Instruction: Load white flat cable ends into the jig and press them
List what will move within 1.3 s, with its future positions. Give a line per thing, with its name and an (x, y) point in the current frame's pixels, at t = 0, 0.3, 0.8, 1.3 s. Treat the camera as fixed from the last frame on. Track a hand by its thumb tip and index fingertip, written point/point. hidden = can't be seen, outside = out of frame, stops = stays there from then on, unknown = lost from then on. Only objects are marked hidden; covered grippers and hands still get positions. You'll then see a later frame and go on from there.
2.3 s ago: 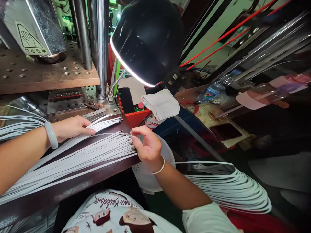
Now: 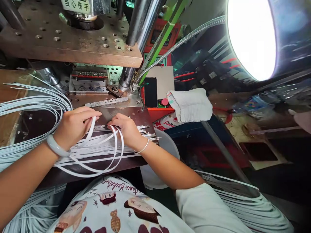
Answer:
left hand: (93, 117)/(100, 117) (92, 119)/(97, 120) (96, 125)/(102, 128) (90, 122)/(95, 124)

